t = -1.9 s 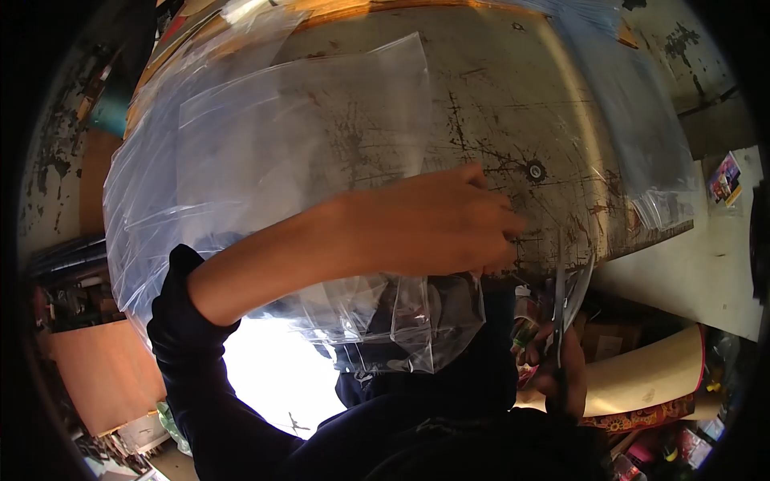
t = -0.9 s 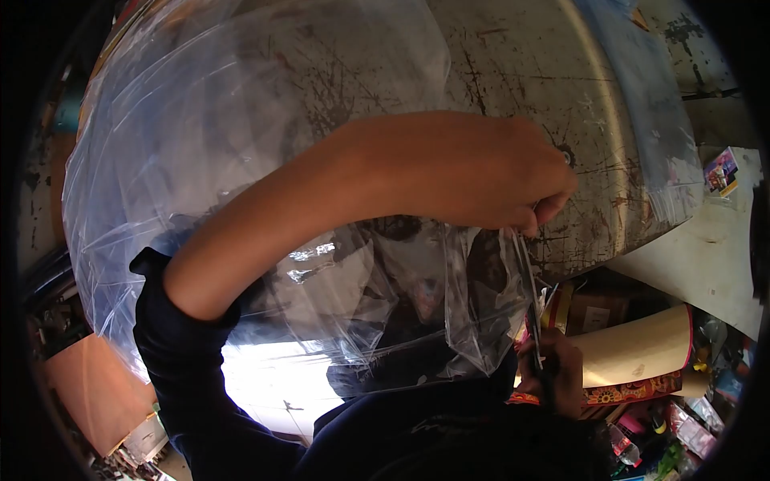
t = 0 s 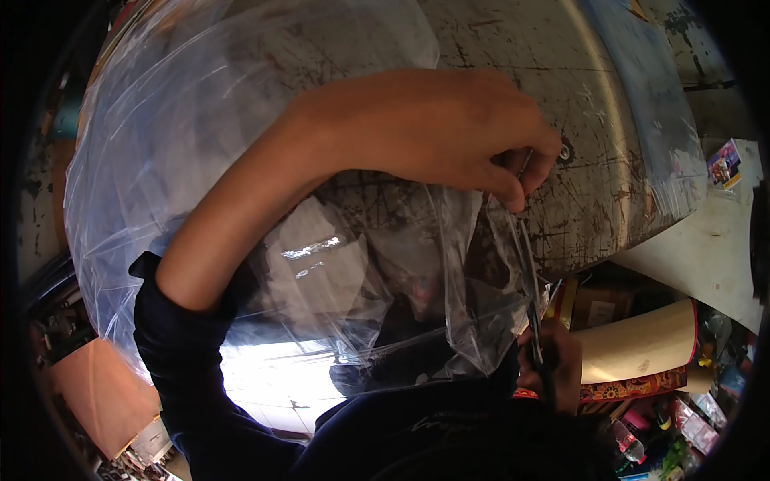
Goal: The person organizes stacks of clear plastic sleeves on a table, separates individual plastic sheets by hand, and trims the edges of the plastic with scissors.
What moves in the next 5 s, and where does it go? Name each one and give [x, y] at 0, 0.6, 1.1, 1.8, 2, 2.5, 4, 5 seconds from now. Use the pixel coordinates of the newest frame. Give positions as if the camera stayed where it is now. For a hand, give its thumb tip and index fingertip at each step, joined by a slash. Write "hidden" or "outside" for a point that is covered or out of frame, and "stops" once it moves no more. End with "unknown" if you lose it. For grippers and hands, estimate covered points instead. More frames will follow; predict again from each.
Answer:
black-handled scissors: [534, 322] [536, 318] [535, 318] [536, 314] [535, 314] [535, 313] [537, 304] [538, 299]
clear plastic sleeve: [343, 204] [339, 205] [340, 205] [330, 198] [330, 198] [326, 193] [319, 189] [313, 185]
left hand: [516, 206]/[504, 186] [517, 200]/[509, 178] [512, 190]/[504, 170] [500, 173]/[493, 153] [500, 173]/[494, 152] [502, 171]/[496, 153] [502, 150]/[495, 135] [493, 132]/[495, 112]
right hand: [502, 384]/[524, 340] [502, 377]/[524, 329] [505, 385]/[519, 329] [506, 384]/[518, 320] [514, 382]/[518, 319] [509, 380]/[519, 317] [514, 366]/[523, 308] [514, 369]/[523, 300]

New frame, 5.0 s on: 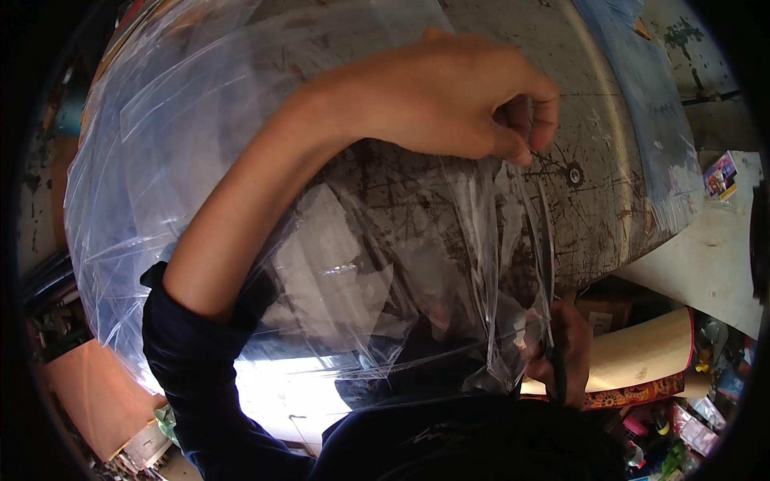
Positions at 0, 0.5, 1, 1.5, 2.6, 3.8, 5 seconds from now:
left hand: [516, 158]/[518, 138] [517, 156]/[511, 137] [534, 170]/[524, 150] [536, 168]/[528, 146] [516, 138]/[501, 131] [535, 149]/[516, 134] [545, 141]/[535, 120]
right hand: [529, 378]/[533, 313] [530, 383]/[527, 321] [526, 390]/[526, 322] [531, 385]/[528, 319] [525, 384]/[528, 319] [530, 398]/[538, 321] [525, 398]/[534, 322]

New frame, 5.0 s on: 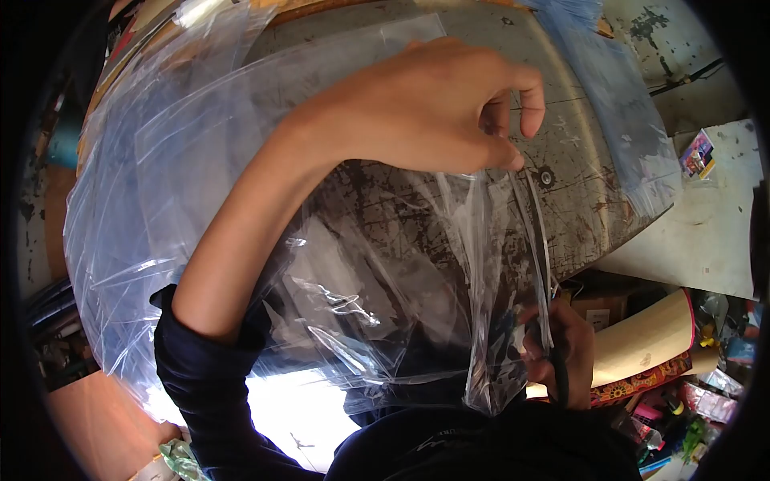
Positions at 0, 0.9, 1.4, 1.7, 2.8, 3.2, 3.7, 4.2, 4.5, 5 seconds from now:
black-handled scissors: [546, 309] [547, 308] [587, 185] [591, 187] [585, 181] [585, 181] [585, 181] [585, 181] [585, 181] [587, 190]
clear plastic sleeve: [339, 214] [339, 206] [345, 220] [346, 225] [322, 220] [315, 217] [317, 217] [311, 216] [309, 211] [322, 214]
left hand: [509, 150]/[499, 133] [500, 144]/[494, 128] [495, 176]/[508, 169] [493, 187]/[511, 181] [470, 340]/[513, 329] [460, 332]/[509, 312] [450, 299]/[505, 274] [438, 293]/[473, 248] [453, 291]/[458, 256] [409, 300]/[466, 254]
right hand: [524, 382]/[526, 317] [517, 376]/[522, 316] [590, 237]/[613, 193] [592, 239]/[600, 206] [523, 265]/[519, 255] [513, 119]/[510, 104] [578, 66]/[576, 61] [493, 235]/[489, 207] [505, 214]/[512, 201] [600, 235]/[611, 203]

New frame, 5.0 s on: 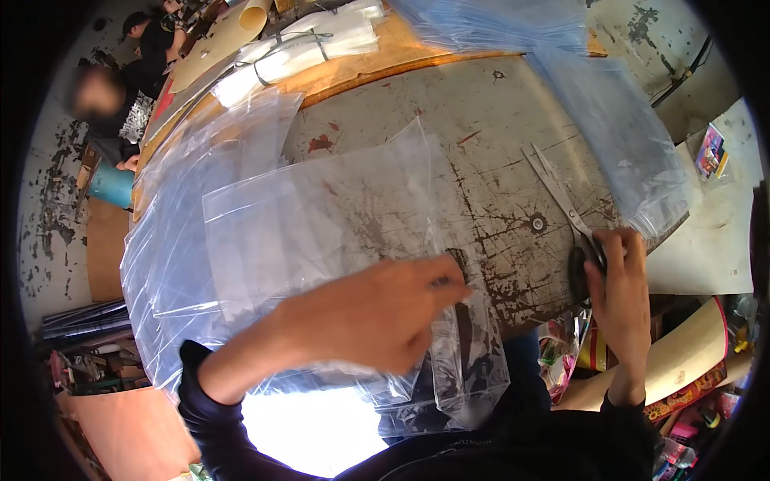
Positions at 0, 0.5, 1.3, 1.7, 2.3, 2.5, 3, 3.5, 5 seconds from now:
black-handled scissors: [579, 226] [588, 244] [532, 338] [538, 326] [510, 331] stops
clear plastic sleeve: [351, 271] [337, 272] [348, 259] [356, 262] [346, 261] [345, 258] [344, 255] [341, 254] [339, 262]
left hand: [415, 332]/[461, 296] [392, 156]/[363, 99] [410, 127]/[399, 119] [413, 125]/[403, 119] [407, 118]/[395, 115] [408, 121]/[398, 115] [404, 119]/[396, 115] [407, 117]/[396, 112] [413, 118]/[405, 112]
right hand: [594, 266]/[600, 235] [599, 292]/[600, 245] [517, 383]/[539, 346] [533, 348]/[550, 321] [486, 378]/[499, 349] [480, 380]/[498, 344] [478, 378]/[500, 336] [477, 379]/[502, 337] [476, 391]/[502, 337]

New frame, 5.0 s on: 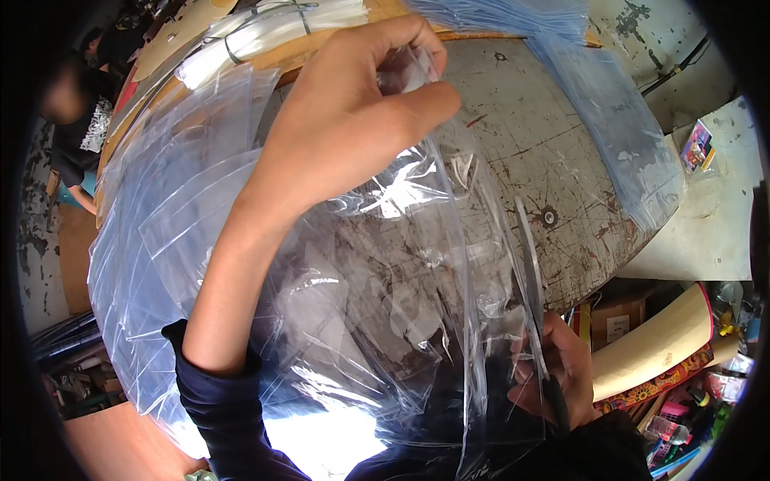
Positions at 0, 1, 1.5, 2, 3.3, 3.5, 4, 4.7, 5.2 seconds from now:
left hand: [438, 94]/[427, 86] [437, 92]/[427, 82] [428, 197]/[467, 167] [465, 221]/[458, 189] [460, 237]/[459, 198] [462, 245]/[461, 195] [465, 243]/[463, 195] [465, 243]/[468, 196] [472, 246]/[475, 192]

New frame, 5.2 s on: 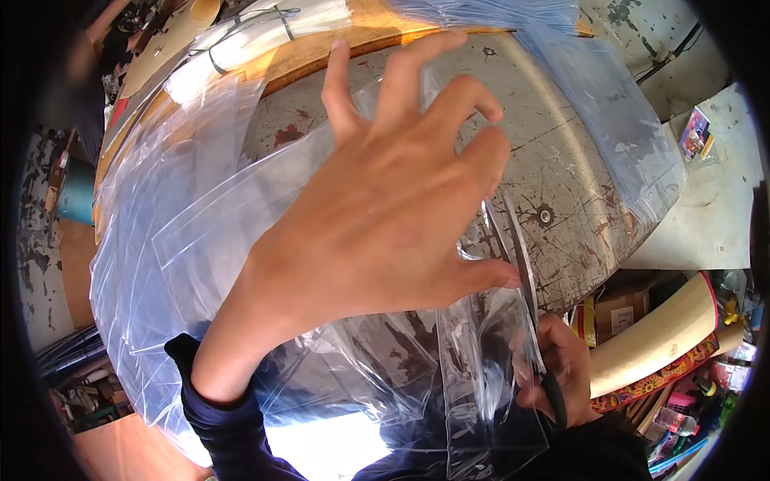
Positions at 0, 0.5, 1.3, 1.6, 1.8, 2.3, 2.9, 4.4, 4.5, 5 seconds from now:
black-handled scissors: [532, 328] [531, 328] [598, 214] [593, 213] [580, 182] stops
clear plastic sleeve: [339, 289] [342, 293] [334, 285] [330, 279] [331, 275] [328, 280] [330, 272] [346, 327] [339, 317] [368, 296]
left hand: [463, 252]/[460, 199] [468, 259]/[471, 177] [480, 344]/[499, 327] [485, 355]/[497, 341] [487, 346]/[488, 336] [494, 343]/[486, 335] [507, 339]/[495, 323] [426, 459]/[436, 393] [465, 472]/[454, 410] [502, 398]/[517, 366]
right hand: [504, 403]/[516, 342] [506, 405]/[516, 342] [604, 264]/[624, 224] [606, 268]/[613, 227] [575, 258]/[571, 222] [507, 301]/[496, 282] [511, 201]/[494, 173] [513, 381]/[520, 360] [514, 369]/[518, 357] [551, 375]/[551, 353]

